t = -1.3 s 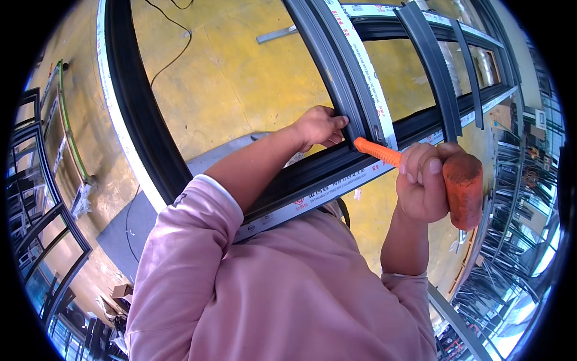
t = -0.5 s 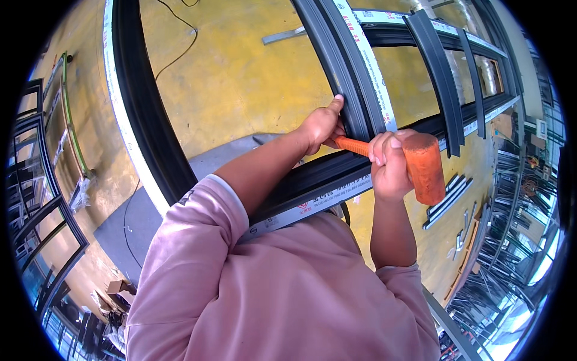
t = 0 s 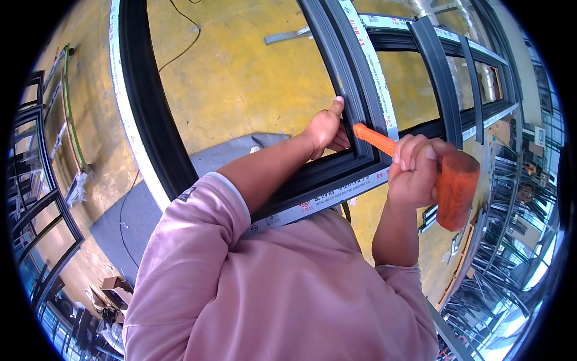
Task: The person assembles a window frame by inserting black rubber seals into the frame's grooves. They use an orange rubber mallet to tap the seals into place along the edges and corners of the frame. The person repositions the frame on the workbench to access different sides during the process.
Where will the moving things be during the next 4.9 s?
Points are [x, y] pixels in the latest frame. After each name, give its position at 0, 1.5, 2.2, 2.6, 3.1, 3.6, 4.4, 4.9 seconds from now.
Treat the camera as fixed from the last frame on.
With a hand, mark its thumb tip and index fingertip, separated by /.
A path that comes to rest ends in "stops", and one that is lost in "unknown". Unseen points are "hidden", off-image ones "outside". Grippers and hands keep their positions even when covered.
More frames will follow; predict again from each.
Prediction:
orange rubber mallet: [433, 171] [414, 176] [413, 172] [389, 164] [411, 150] [401, 153] [482, 193] [478, 129]
left hand: [339, 96]/[350, 133] [336, 100]/[351, 133] [335, 101]/[353, 131] [333, 102]/[350, 130] [333, 104]/[352, 129] [340, 110]/[354, 131] [352, 130]/[344, 134] [411, 83]/[385, 81]
right hand: [429, 153]/[433, 151] [393, 151]/[397, 156] [397, 151]/[398, 150] [368, 135]/[365, 146] [394, 121]/[399, 117] [381, 129]/[379, 136] [481, 176]/[486, 169] [473, 116]/[474, 115]

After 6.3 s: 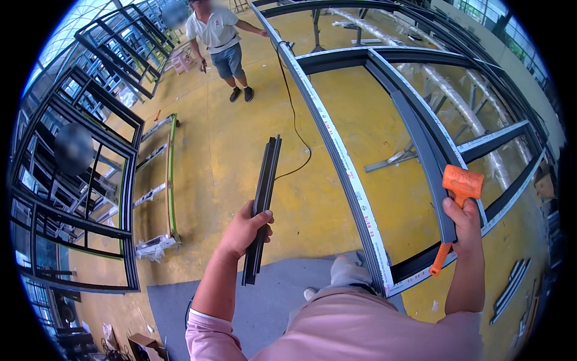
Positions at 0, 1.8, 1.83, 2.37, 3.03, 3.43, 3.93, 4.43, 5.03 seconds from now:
orange rubber mallet: [456, 206] [369, 134] [372, 128] [354, 94] [346, 90] [343, 90] [342, 89] [340, 88] [336, 88]
short black seal strip: [261, 210] [359, 127] [356, 116] [343, 96] [334, 86] [333, 87] [333, 88] [332, 86] [331, 82]
short black seal strip: [428, 164] [442, 126] stops
left hand: [269, 213]/[267, 212] [351, 109]/[354, 118] [350, 104]/[351, 111] [344, 90]/[345, 92] [322, 79]/[324, 77] [322, 85]/[325, 80] [321, 87]/[319, 86] [321, 85]/[319, 84] [328, 70]/[331, 68]
right hand: [446, 202]/[442, 186] [368, 139]/[373, 123] [369, 133]/[374, 117] [353, 84]/[351, 90] [344, 82]/[345, 87] [344, 80]/[345, 86] [341, 81]/[344, 86] [340, 80]/[346, 84] [333, 81]/[332, 87]

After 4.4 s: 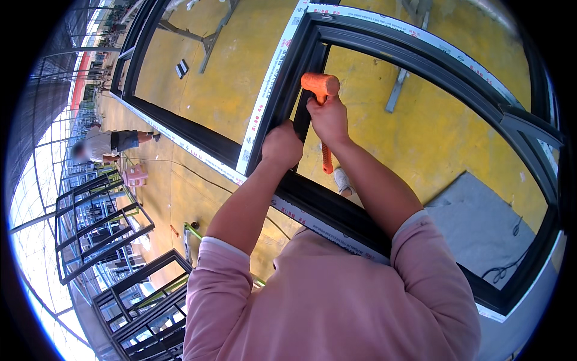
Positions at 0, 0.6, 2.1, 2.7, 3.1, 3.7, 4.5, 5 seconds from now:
orange rubber mallet: [323, 108] [317, 115] [343, 113] [351, 82] [349, 96] [379, 71] [370, 85] [335, 130]
short black seal strip: [304, 110] [302, 114] [314, 110] [324, 112] stops
left hand: [296, 135]/[290, 132] [290, 121]/[288, 109] [288, 93]/[323, 129] [284, 112]/[311, 149] stops
right hand: [311, 99]/[319, 90] [304, 110]/[309, 116] [374, 119]/[392, 105] [372, 93]/[391, 84] [377, 101]/[395, 89] [400, 90]/[421, 83] [396, 90]/[414, 71] [377, 114]/[395, 99]

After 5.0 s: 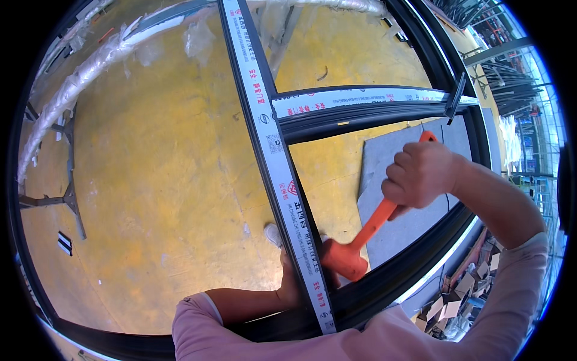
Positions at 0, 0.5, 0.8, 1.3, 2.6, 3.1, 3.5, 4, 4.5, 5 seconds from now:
orange rubber mallet: [365, 234] [341, 141] [355, 191] [371, 214] [319, 244] [313, 239] [314, 247] [300, 233] [327, 212] [315, 214]
short black seal strip: [311, 221] [312, 218] [313, 222] hidden [333, 256] [321, 245] [327, 243] [320, 236] [340, 226] [355, 229]
left hand: [281, 252]/[330, 261] [278, 253]/[331, 268] [279, 252]/[331, 267] [282, 258]/[326, 260] [283, 211]/[309, 214] [282, 214]/[307, 224] [283, 219]/[299, 219] [276, 218]/[295, 216] [270, 218]/[284, 208] [280, 197]/[286, 184]
right hand: [387, 193]/[401, 171] [374, 146]/[392, 131] [391, 188]/[407, 165] [393, 175]/[410, 150] [321, 277]/[322, 269] [315, 277]/[316, 273] [316, 281]/[313, 274] [306, 276]/[297, 264] [344, 256]/[333, 247] [331, 257]/[324, 252]

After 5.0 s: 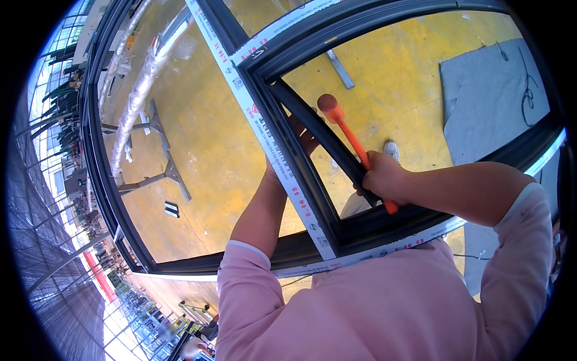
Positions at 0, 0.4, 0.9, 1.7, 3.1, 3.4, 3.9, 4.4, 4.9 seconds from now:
orange rubber mallet: [347, 135] [344, 137] [345, 139] [348, 151] [375, 190] [419, 189] [552, 199] hidden hidden
short black seal strip: [326, 138] [327, 144] [327, 146] [320, 145] [335, 234] [370, 247] [377, 254] stops
left hand: [289, 122]/[303, 111] [289, 116]/[300, 108] [296, 138]/[328, 131] [302, 140]/[332, 141] [276, 209]/[263, 196] [286, 215]/[271, 205] unknown
right hand: [366, 180]/[362, 176] [358, 180]/[355, 175] [352, 186]/[346, 180] [360, 198]/[362, 191] [413, 238]/[416, 224] [445, 243]/[454, 222] [541, 223]/[544, 221] [548, 158]/[548, 161] [548, 127]/[550, 129]

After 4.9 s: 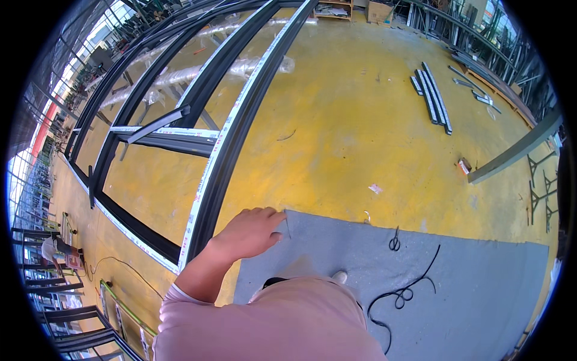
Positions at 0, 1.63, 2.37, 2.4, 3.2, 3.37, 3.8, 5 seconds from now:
orange rubber mallet: hidden [400, 30] [377, 25] [376, 21] [346, 41] [340, 50] [305, 40] [264, 7]
long black seal strip: hidden outside [253, 11] [253, 10] hidden hidden hidden [209, 3]
left hand: [279, 235]/[284, 219] outside [298, 15]/[290, 17] [300, 14]/[292, 17] [335, 48]/[334, 51] [320, 51]/[319, 53] [278, 40]/[278, 42] [224, 19]/[224, 20]
right hand: [352, 328]/[351, 331] [402, 36]/[404, 37] [382, 27]/[383, 26] [381, 24]/[382, 23] [349, 39]/[351, 40] [344, 47]/[345, 46] [310, 37]/[313, 36] [268, 7]/[270, 7]

